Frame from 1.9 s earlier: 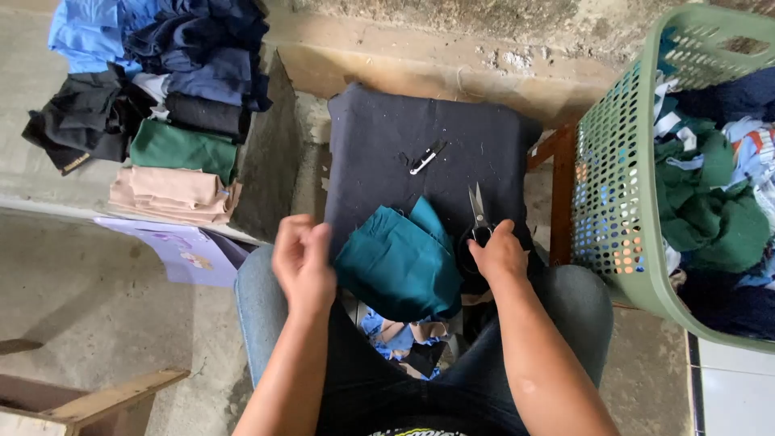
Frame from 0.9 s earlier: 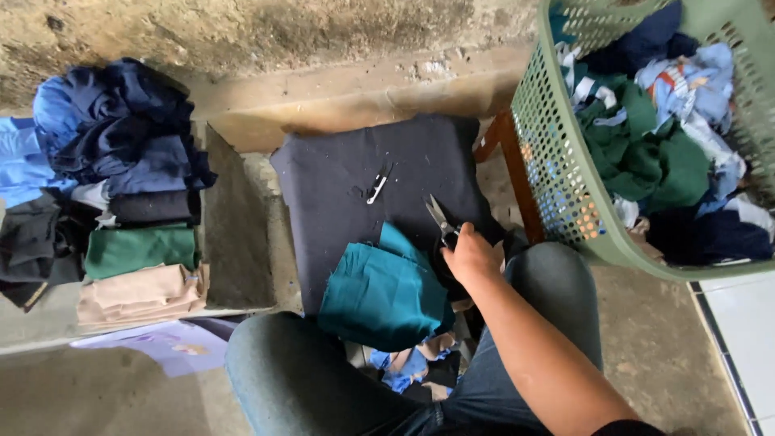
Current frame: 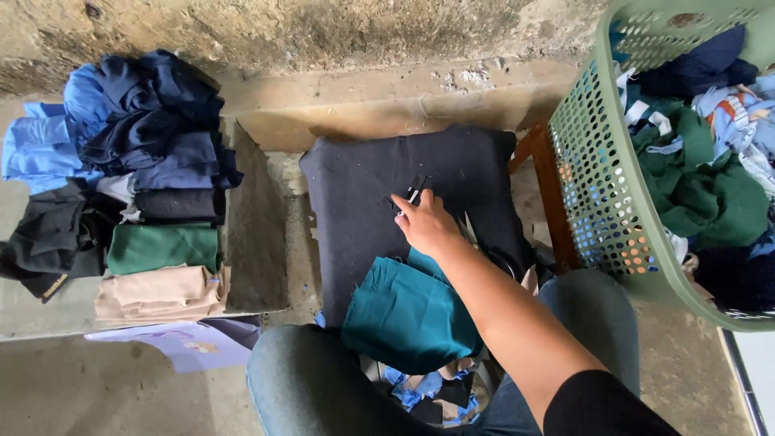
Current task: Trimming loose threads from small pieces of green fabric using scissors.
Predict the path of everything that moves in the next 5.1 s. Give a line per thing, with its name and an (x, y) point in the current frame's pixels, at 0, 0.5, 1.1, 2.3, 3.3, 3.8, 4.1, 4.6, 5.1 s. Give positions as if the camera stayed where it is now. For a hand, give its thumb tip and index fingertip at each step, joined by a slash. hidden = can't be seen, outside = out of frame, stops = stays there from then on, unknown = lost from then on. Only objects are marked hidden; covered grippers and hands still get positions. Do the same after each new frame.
small black and white thread snips: (412, 197) (439, 220) (418, 266) (445, 209) (438, 215) (430, 227) stops
teal green fabric: (409, 311) (409, 311) (412, 312) (421, 285) (420, 290) stops
right hand: (402, 218)/(398, 200) (440, 230)/(442, 214) (418, 280)/(417, 267) (420, 222)/(417, 221) (428, 223)/(423, 221) (420, 237)/(414, 234) stops

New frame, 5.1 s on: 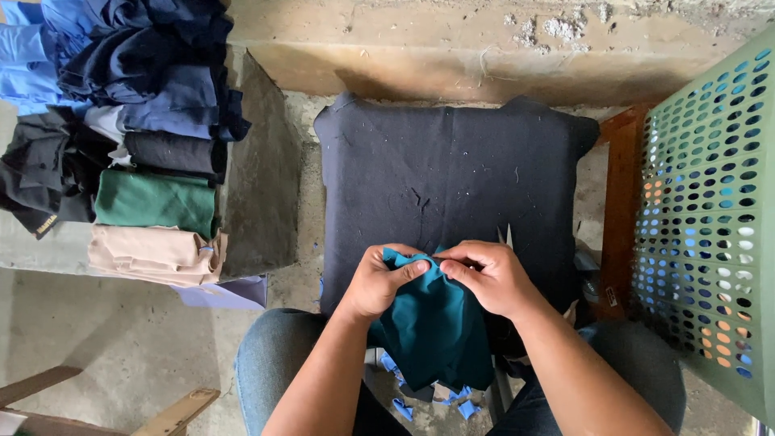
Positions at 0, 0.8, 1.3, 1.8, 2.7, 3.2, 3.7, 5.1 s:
small black and white thread snips: (458, 260) (461, 259) (466, 254) (460, 258) (461, 256) (462, 254) (454, 244) (459, 256)
left hand: (432, 264)/(431, 263) (429, 263)/(428, 267) (420, 249)/(426, 252) (432, 257)/(439, 263) (431, 259)/(440, 262) (428, 255)/(435, 268) (423, 242)/(434, 251) (429, 252)/(439, 250)
right hand: (440, 262)/(434, 257) (439, 262)/(434, 255) (446, 255)/(441, 249) (442, 260)/(435, 252) (441, 254)/(436, 250) (444, 257)/(442, 245) (449, 257)/(449, 234) (443, 259)/(443, 251)

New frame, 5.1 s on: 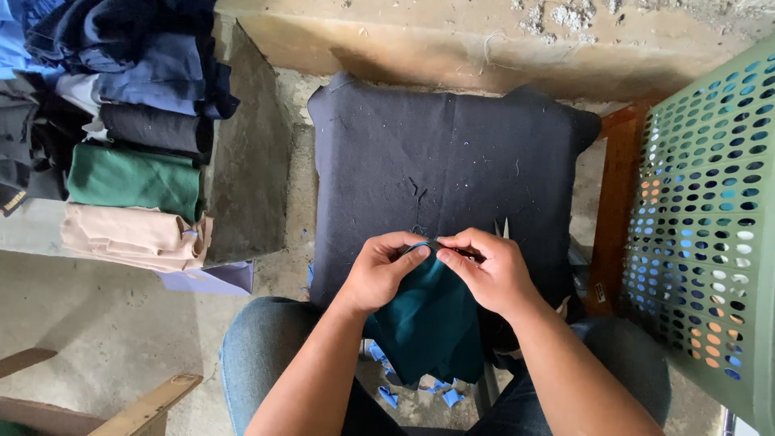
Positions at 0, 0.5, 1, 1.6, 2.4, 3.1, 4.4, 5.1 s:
small black and white thread snips: (458, 251) (458, 250) (458, 250) (462, 251) (462, 251) (462, 250) (466, 238) (509, 255)
teal green fabric: (429, 315) (428, 314) (429, 314) (427, 313) (428, 313) (427, 312) (423, 305) (425, 296)
left hand: (427, 245)/(437, 244) (424, 246)/(433, 244) (423, 245)/(433, 245) (424, 247)/(433, 250) (422, 244)/(432, 243) (423, 241)/(431, 243) (406, 226)/(417, 226) (398, 242)/(405, 234)
right hand: (441, 253)/(441, 245) (442, 253)/(442, 245) (442, 252)/(442, 247) (443, 252)/(443, 246) (442, 252)/(443, 244) (445, 251)/(443, 245) (437, 264)/(448, 224) (478, 267)/(484, 266)

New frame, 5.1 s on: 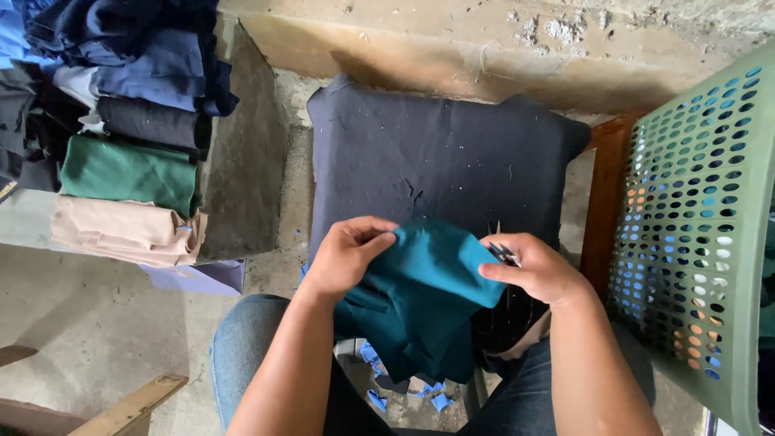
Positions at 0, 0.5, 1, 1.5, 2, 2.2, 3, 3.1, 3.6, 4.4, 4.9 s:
small black and white thread snips: (503, 254) (515, 219) (508, 227) (532, 217) (521, 227) (504, 227) (524, 214) (509, 214) (481, 221) (480, 238) (474, 248)
teal green fabric: (420, 293) (424, 276) (427, 289) (431, 283) (421, 261) (418, 267) (450, 273) (462, 290) (429, 297) (426, 304) (425, 306)
left hand: (395, 240)/(402, 232) (388, 231)/(366, 194) (392, 243)/(393, 193) (402, 237)/(399, 228) (394, 250)/(379, 226) (388, 254)/(368, 215) (487, 349)/(496, 330) (470, 306)/(474, 283) (425, 251)/(414, 234) (414, 246)/(422, 245) (422, 244)/(428, 241)
right hand: (472, 266)/(478, 265) (472, 236)/(483, 195) (484, 251)/(479, 186) (493, 227)/(519, 181) (486, 247)/(495, 195) (469, 241)/(475, 206) (491, 222)/(491, 216) (485, 237)/(479, 230) (458, 219)/(445, 213) (450, 252)/(448, 240) (451, 254)/(438, 242)

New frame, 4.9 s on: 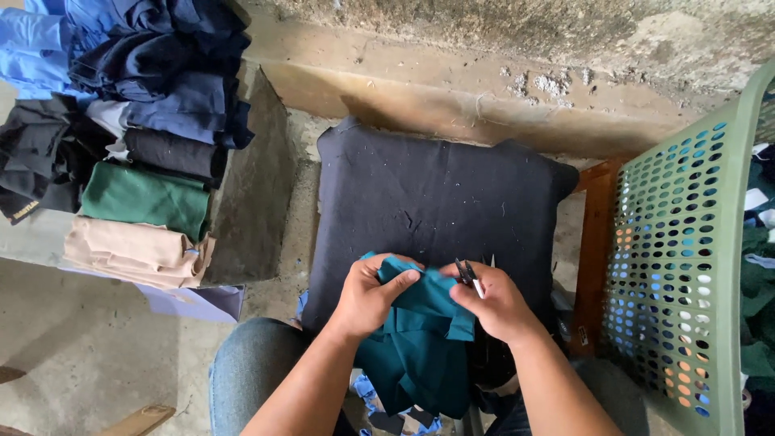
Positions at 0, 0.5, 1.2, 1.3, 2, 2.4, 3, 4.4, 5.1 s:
small black and white thread snips: (469, 277) (447, 282) (453, 287) stops
left hand: (419, 271)/(425, 269) (428, 280)/(430, 273) stops
right hand: (446, 282)/(434, 271) (444, 285)/(432, 274) (438, 291)/(430, 287) stops

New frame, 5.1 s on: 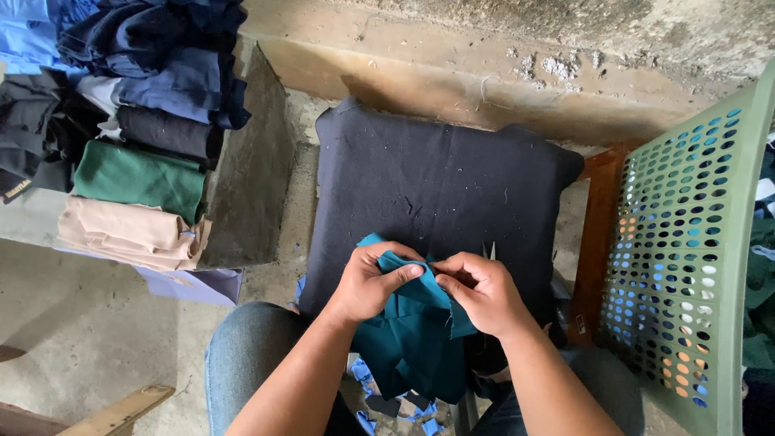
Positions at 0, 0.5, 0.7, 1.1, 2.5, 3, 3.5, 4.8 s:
small black and white thread snips: (455, 276) (458, 277) (457, 278) (453, 277) (469, 255) (485, 260) (502, 257) (469, 268)
teal green fabric: (415, 322) (415, 322) (416, 322) (415, 321) (414, 313) (415, 306) (413, 309) (411, 317)
left hand: (426, 267)/(428, 260) (428, 270)/(429, 264) (430, 273)/(430, 265) (428, 274)/(429, 268) (398, 239)/(405, 237) (406, 250)/(398, 236) (410, 253)/(410, 254) (404, 249)/(414, 248)
right hand: (435, 273)/(429, 273) (440, 277)/(432, 277) (438, 279)/(430, 279) (434, 278)/(428, 275) (442, 269)/(456, 239) (457, 264)/(463, 273) (475, 250)/(475, 246) (434, 280)/(440, 262)

